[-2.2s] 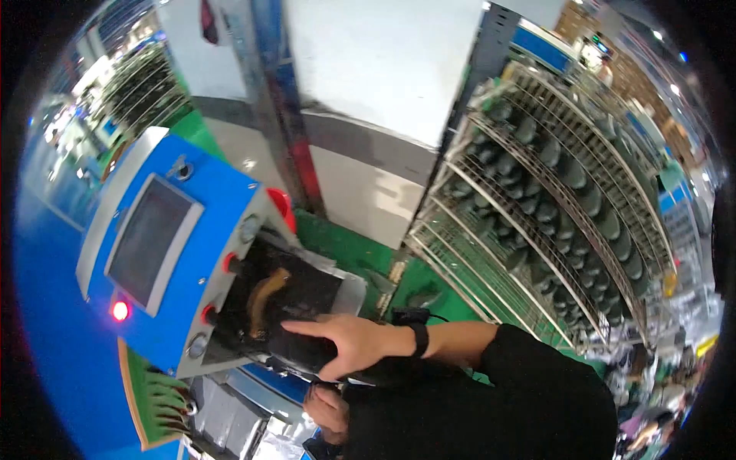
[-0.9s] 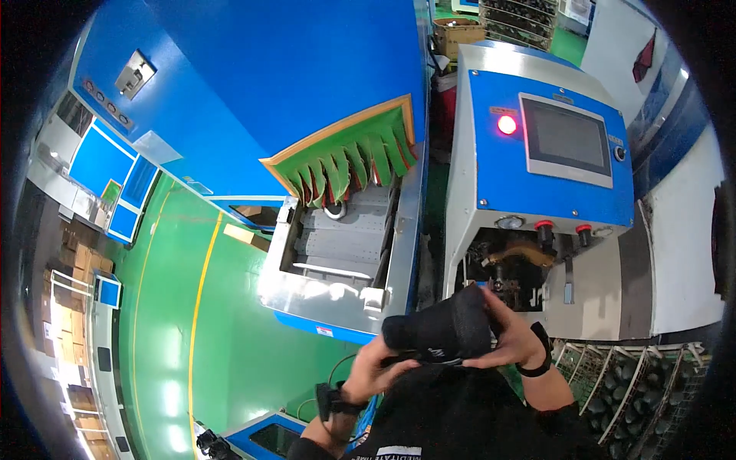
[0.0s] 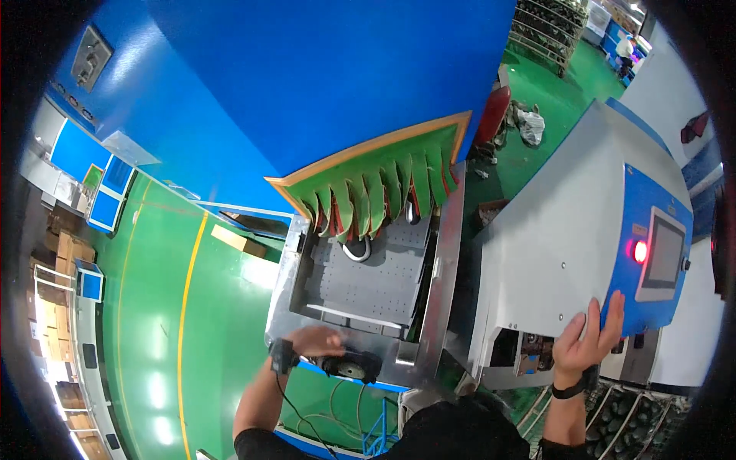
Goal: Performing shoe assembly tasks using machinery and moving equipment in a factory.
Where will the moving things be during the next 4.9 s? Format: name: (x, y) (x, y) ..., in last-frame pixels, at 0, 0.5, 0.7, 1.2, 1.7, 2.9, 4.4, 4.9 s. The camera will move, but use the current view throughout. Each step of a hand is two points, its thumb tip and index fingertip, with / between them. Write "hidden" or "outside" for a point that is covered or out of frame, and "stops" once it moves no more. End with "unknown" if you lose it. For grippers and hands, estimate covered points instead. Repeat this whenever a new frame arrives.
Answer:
black sneaker with white trim: (357, 245) (348, 247) (359, 252) (357, 281) (400, 303) (368, 350) stops
black sneaker with white trim: (411, 209) (411, 209) (411, 209) (411, 209) (411, 209) (411, 209) (430, 276) (517, 397)
left hand: (343, 346)/(334, 343) (335, 201)/(327, 187) (349, 222)/(334, 212) (353, 270)/(340, 265) (366, 331)/(351, 326) (390, 249)/(394, 243) (418, 318)/(402, 286) (463, 430)/(455, 410)
right hand: (588, 319)/(600, 300) (584, 334)/(594, 318) (586, 348)/(597, 333) (584, 328)/(592, 316) (580, 312)/(582, 302) (579, 326)/(581, 318) (568, 323)/(571, 310) (507, 432)/(515, 375)

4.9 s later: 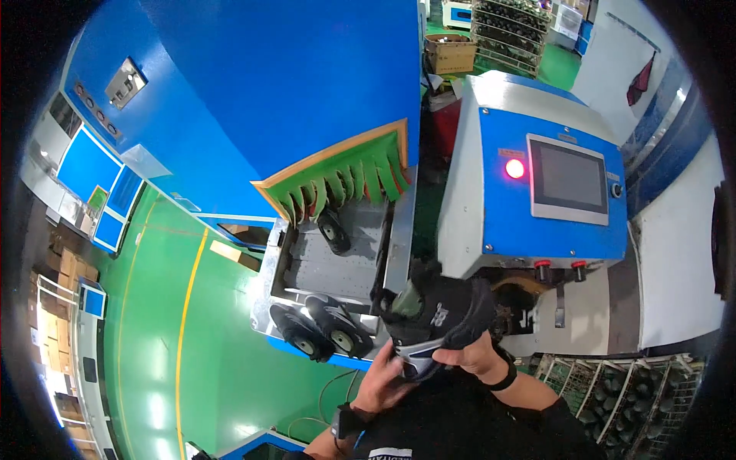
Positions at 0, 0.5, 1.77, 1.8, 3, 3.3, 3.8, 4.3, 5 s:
black sneaker with white trim: (338, 325) (338, 325) (338, 325) (338, 325) (338, 325) (338, 325) (338, 325) (338, 325) (323, 314)
black sneaker with white trim: (437, 319) (446, 354) (414, 357) (413, 356) (295, 385) (302, 375) (325, 304) (378, 316) (380, 316)
left hand: (411, 379)/(395, 348) (438, 379)/(414, 328) (373, 326)/(395, 326) (371, 325)/(393, 325) (258, 403)/(273, 396) (263, 398)/(279, 391) (337, 319)/(338, 306) (366, 322)/(368, 324) (340, 336)/(318, 328)
right hand: (436, 357)/(440, 306) (443, 395)/(465, 328) (435, 374)/(433, 334) (435, 373)/(431, 334) (330, 216)/(328, 215) (336, 212)/(333, 212) (361, 295)/(367, 286) (395, 333)/(411, 319) (394, 339)/(402, 332)

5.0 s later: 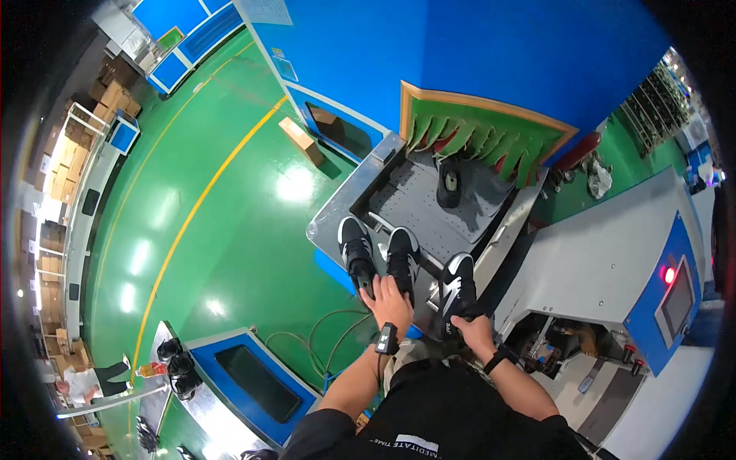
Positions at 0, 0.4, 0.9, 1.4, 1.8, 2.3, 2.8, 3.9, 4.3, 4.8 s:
black sneaker with white trim: (358, 255) (348, 238) stops
black sneaker with white trim: (401, 262) (379, 249) stops
black sneaker with white trim: (459, 294) (430, 276) (410, 277) stops
black sneaker with white trim: (449, 182) (449, 182) (449, 182) (448, 207) (439, 284) (434, 288) stops
black sneaker with white trim: hidden hidden hidden hidden hidden hidden (502, 166) (486, 192) (481, 200) (481, 200)
left hand: (407, 294)/(391, 275) (376, 278)/(363, 257) (381, 288)/(361, 260) (379, 292)/(360, 261) (382, 284)/(361, 255) (366, 264)/(356, 255) stops
right hand: (455, 322)/(464, 318) (419, 301)/(436, 302) (445, 220)/(466, 209) (456, 216)/(456, 218) (423, 322)/(448, 301) (462, 270)/(457, 271) (502, 139)/(505, 131) (497, 192)/(496, 189) (486, 210)/(486, 205) (487, 218)/(489, 207)

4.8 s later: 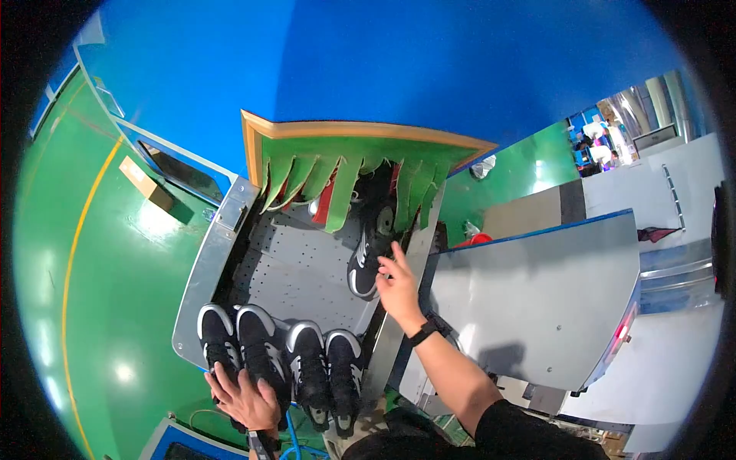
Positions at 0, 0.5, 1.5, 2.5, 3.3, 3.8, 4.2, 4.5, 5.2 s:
black sneaker with white trim: (344, 378) (346, 379) hidden (472, 423) (464, 446) (492, 454) (506, 438) (503, 449) (497, 444)
left hand: (259, 383)/(242, 374) (254, 373)/(238, 366) (420, 345)/(409, 323) (465, 440)/(465, 427) (465, 456)/(457, 447) outside/(506, 456) (506, 448)/(493, 442) outside outside/(503, 458)
right hand: (381, 276)/(381, 261) (376, 406)/(370, 384) (445, 429)/(443, 419) (503, 435)/(506, 409) (498, 453)/(506, 420) (511, 445)/(505, 435) (522, 450)/(542, 417) (515, 446)/(508, 424) (511, 445)/(509, 422)

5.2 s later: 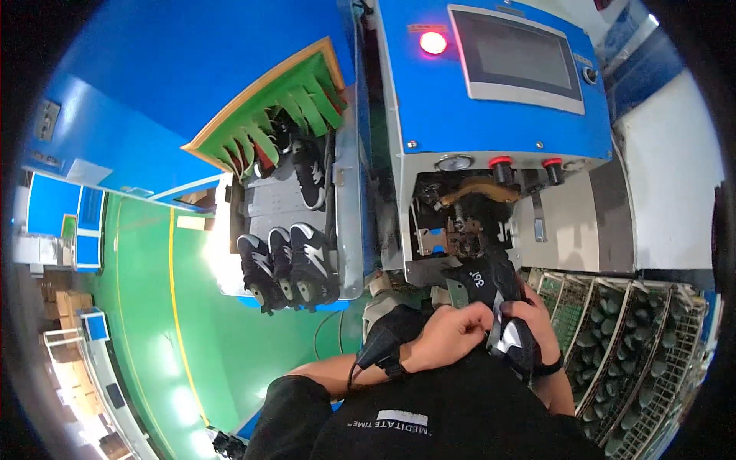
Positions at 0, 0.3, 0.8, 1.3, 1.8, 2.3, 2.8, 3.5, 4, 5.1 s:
black sneaker with white trim: (497, 310) (495, 319) (510, 326) (516, 265) (488, 255) (508, 228) (472, 340) (429, 321) (471, 342) (220, 272)
gray-green shoe last: hidden hidden hidden hidden hidden hidden (463, 252) (465, 329) hidden hidden
left hand: (480, 333)/(485, 326) (478, 344)/(487, 339) (489, 361)/(499, 355) (445, 297)/(447, 289) (413, 287)/(417, 285) (411, 278)/(411, 280) (441, 295)/(444, 315) (401, 302)/(399, 306) (448, 325)/(445, 329) (246, 303)/(245, 287)
right hand: (505, 307)/(503, 274) (493, 308)/(488, 276) (499, 307)/(488, 286) (509, 260)/(530, 218) (471, 233)/(494, 192) (465, 243)/(500, 204) (464, 355)/(484, 318) (478, 343)/(478, 325) (511, 329)/(514, 327) (469, 334)/(468, 332)

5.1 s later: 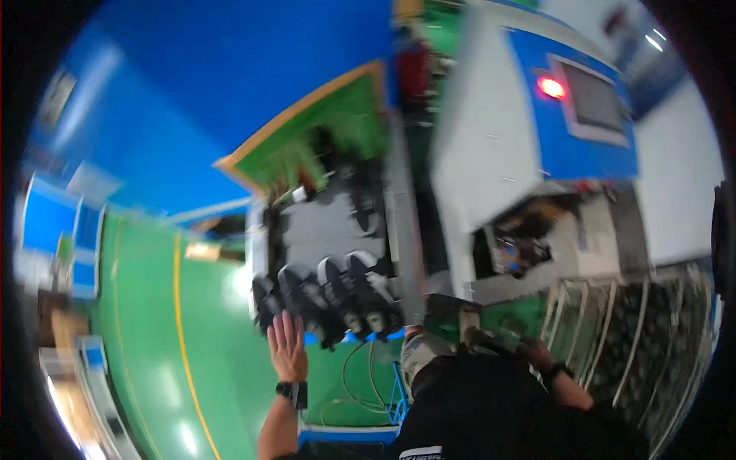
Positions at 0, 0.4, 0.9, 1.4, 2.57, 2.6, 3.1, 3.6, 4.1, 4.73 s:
black sneaker with white trim: (308, 302) (335, 309) (400, 321) (563, 332) (552, 266) (553, 266) (565, 314) (501, 351) (492, 352) (471, 330)
black sneaker with white trim: (270, 302) (291, 315) (291, 315) (291, 315) (291, 315) (291, 315) (291, 315) (291, 315) hidden hidden
gray-green shoe last: hidden hidden hidden hidden hidden hidden (551, 256) (546, 272) (517, 360) hidden
left hand: (296, 336)/(296, 319) (294, 319)/(298, 305) (399, 363)/(368, 329) (540, 345)/(531, 351) (500, 294)/(499, 302) (502, 294)/(502, 303) (541, 299)/(539, 327) (497, 331)/(498, 336) (493, 336)/(484, 338) (462, 324)/(459, 327)
right hand: (519, 347)/(517, 345) (495, 337)/(497, 332) (518, 367)/(533, 283) (555, 330)/(551, 310) (541, 252)/(560, 212) (541, 252)/(562, 213) (556, 335)/(578, 309) (540, 301)/(536, 284) (511, 362)/(510, 363) (559, 350)/(557, 351)

